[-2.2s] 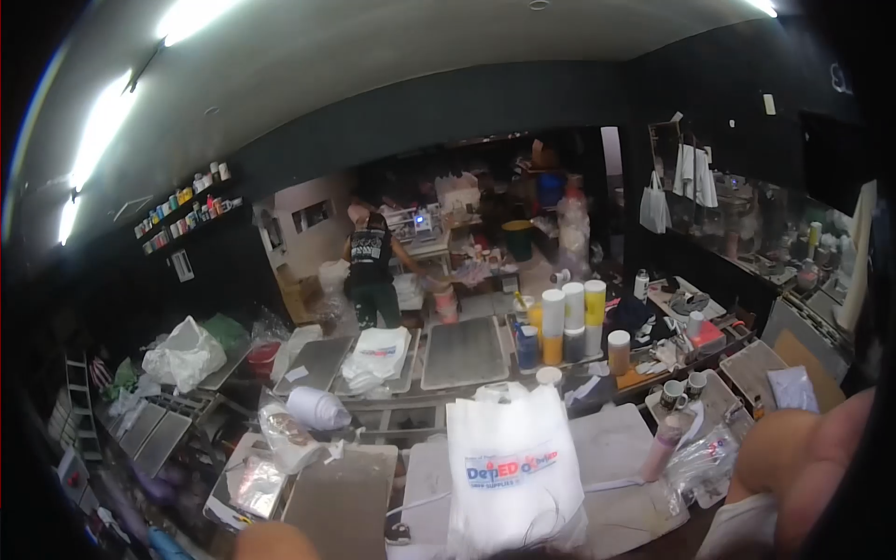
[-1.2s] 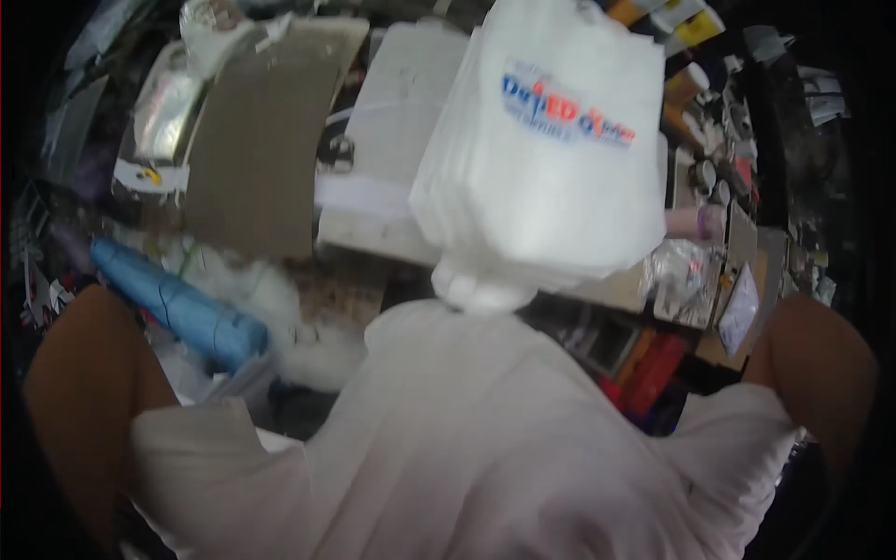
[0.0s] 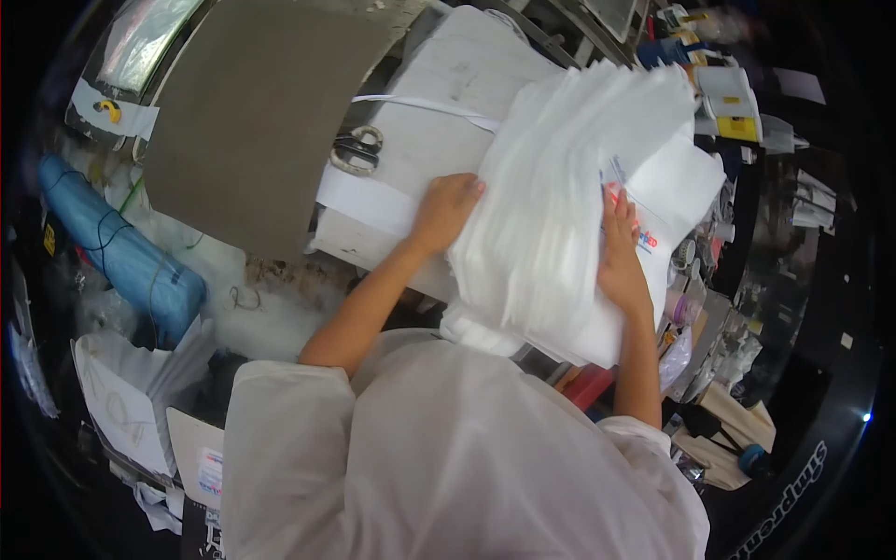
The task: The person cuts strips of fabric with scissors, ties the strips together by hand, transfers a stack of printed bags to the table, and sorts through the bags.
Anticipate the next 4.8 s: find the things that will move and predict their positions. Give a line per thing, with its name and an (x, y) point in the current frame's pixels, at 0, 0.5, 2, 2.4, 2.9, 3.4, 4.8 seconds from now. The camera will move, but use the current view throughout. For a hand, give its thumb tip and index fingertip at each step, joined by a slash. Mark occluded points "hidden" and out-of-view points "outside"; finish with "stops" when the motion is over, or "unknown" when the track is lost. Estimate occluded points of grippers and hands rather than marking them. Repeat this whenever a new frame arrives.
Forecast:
stack of white printed bags: (581, 217) (655, 289) (695, 327) (693, 322) (701, 339) (693, 323) (690, 316)
left hand: (481, 190)/(470, 173) (551, 320)/(552, 297) (646, 376)/(653, 374) (631, 377)/(639, 373) (664, 377)/(671, 378) (633, 377)/(641, 374) (627, 373)/(633, 372)
right hand: (581, 251)/(610, 192) (655, 380)/(663, 342) (678, 345)/(677, 337) (683, 347)/(681, 337) (688, 357)/(687, 343) (684, 350)/(686, 335) (678, 344)/(683, 335)

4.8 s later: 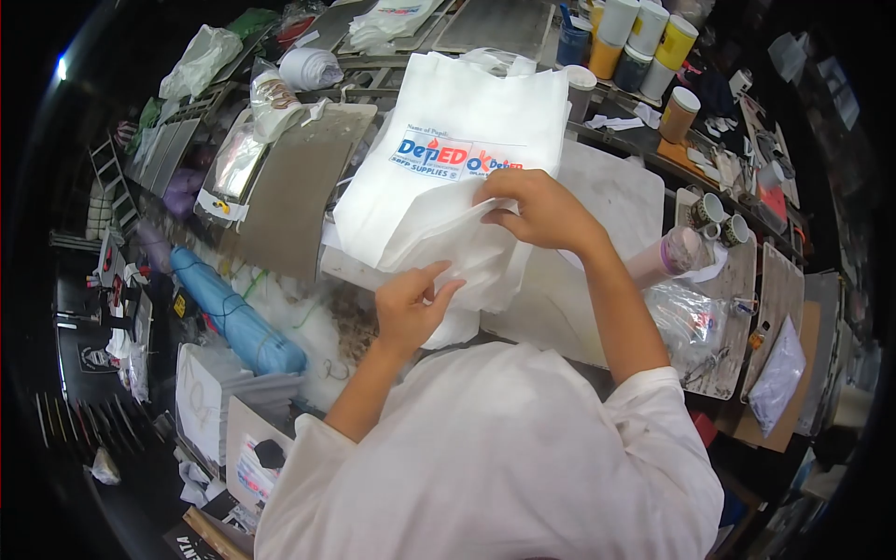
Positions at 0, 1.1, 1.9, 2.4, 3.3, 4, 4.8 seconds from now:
left hand: (456, 281)/(444, 269) (435, 259)/(432, 252) (425, 254)/(423, 252) (430, 279)/(430, 269) (444, 278)/(441, 274) (437, 280)/(435, 273) (442, 277)/(442, 269)

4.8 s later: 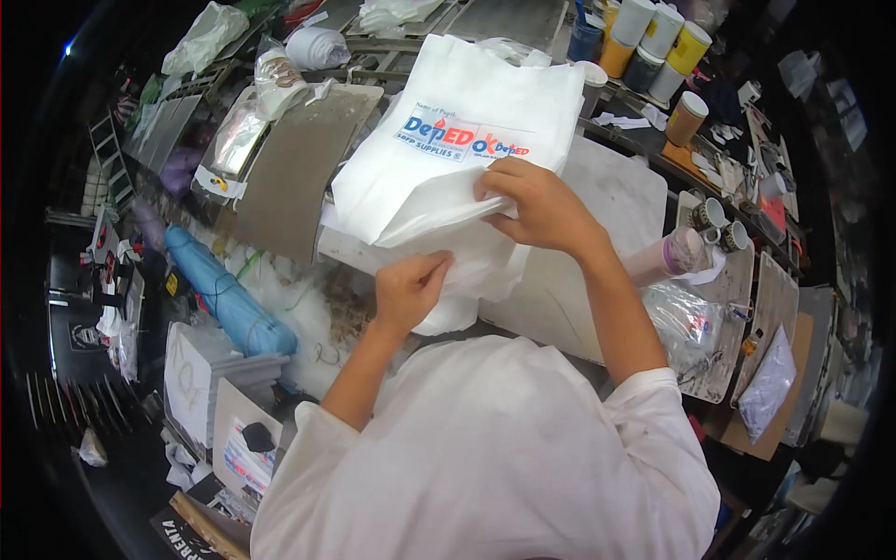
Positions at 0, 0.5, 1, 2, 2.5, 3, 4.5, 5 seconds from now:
left hand: (447, 261)/(447, 252) (442, 262)/(442, 250) (441, 247)/(439, 238) (433, 230)/(430, 228) (433, 268)/(432, 259) (434, 255)/(428, 250) (446, 261)/(439, 253) (442, 234)/(438, 235)

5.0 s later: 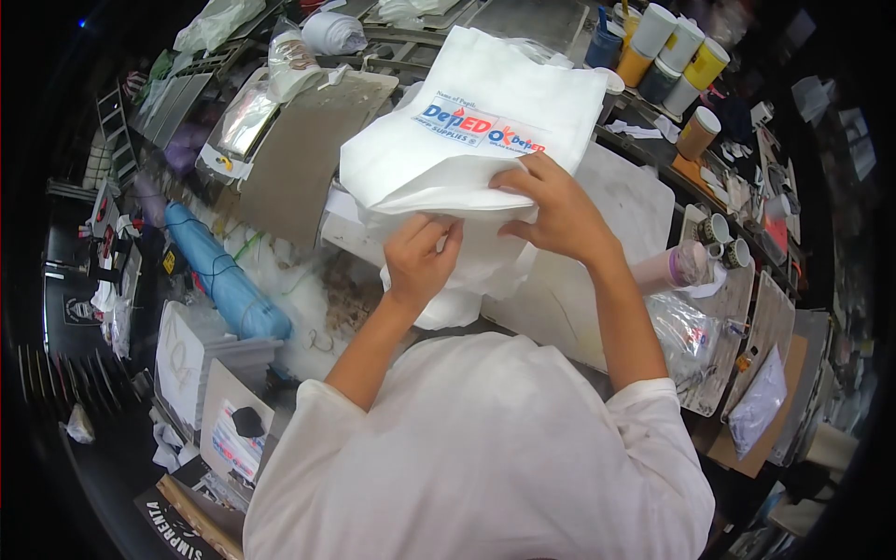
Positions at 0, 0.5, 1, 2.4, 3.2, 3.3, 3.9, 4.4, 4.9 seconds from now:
left hand: (456, 228)/(452, 228) (458, 248)/(457, 243) (466, 273)/(462, 265) (441, 224)/(441, 221) (455, 234)/(452, 234) (455, 219)/(451, 220) (444, 247)/(441, 246) (444, 275)/(444, 263) (446, 227)/(438, 225)
right hand: (511, 221)/(501, 190) (510, 227)/(501, 193) (509, 224)/(503, 192) (507, 231)/(535, 147) (511, 207)/(531, 147) (512, 213)/(531, 150) (514, 213)/(529, 150) (511, 210)/(531, 149) (509, 218)/(532, 157)

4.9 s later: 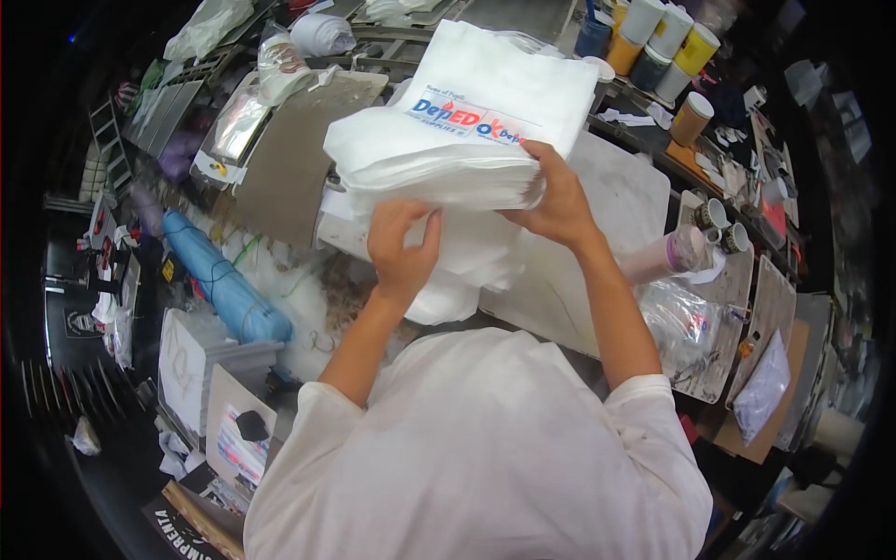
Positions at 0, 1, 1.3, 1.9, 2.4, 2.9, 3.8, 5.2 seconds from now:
left hand: (438, 221)/(430, 219) (435, 261)/(438, 246) (436, 262)/(443, 254) (455, 265)/(452, 255) (458, 268)/(458, 261) (458, 274)/(457, 263) (443, 213)/(442, 208) (447, 270)/(447, 247)
right hand: (501, 209)/(522, 147) (498, 205)/(517, 140) (499, 206)/(517, 140) (501, 207)/(513, 139) (503, 205)/(512, 136) (502, 204)/(510, 137) (504, 203)/(515, 130) (499, 204)/(507, 135)

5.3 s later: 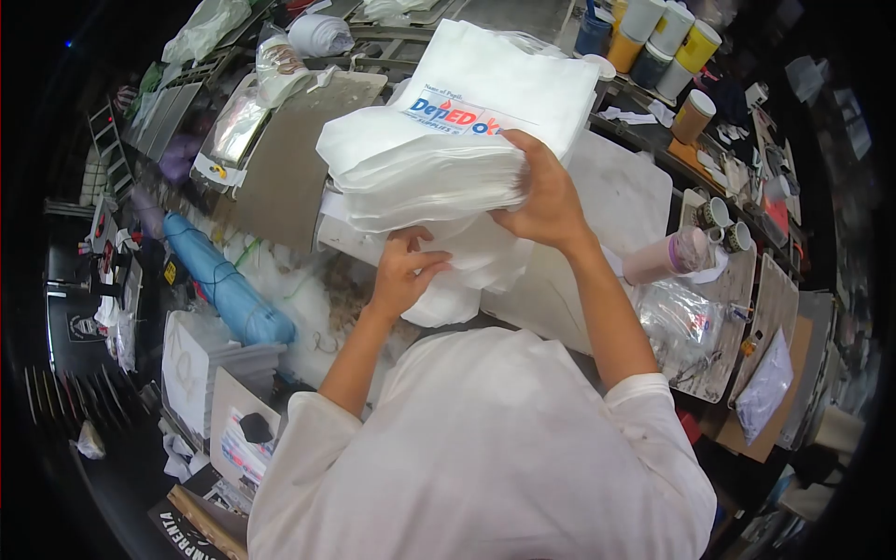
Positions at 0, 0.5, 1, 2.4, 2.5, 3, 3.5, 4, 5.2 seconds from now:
left hand: (447, 271)/(447, 254) (432, 236)/(432, 229) (444, 250)/(441, 235) (461, 241)/(459, 232) (460, 219)/(459, 213) (455, 268)/(457, 252) (445, 221)/(444, 216) (466, 265)/(464, 252) (455, 225)/(450, 227)
right hand: (498, 204)/(507, 134) (497, 201)/(510, 124) (497, 186)/(525, 108) (503, 196)/(521, 126) (504, 206)/(519, 135) (508, 197)/(525, 134) (510, 215)/(524, 143) (511, 207)/(525, 138) (508, 214)/(518, 146)

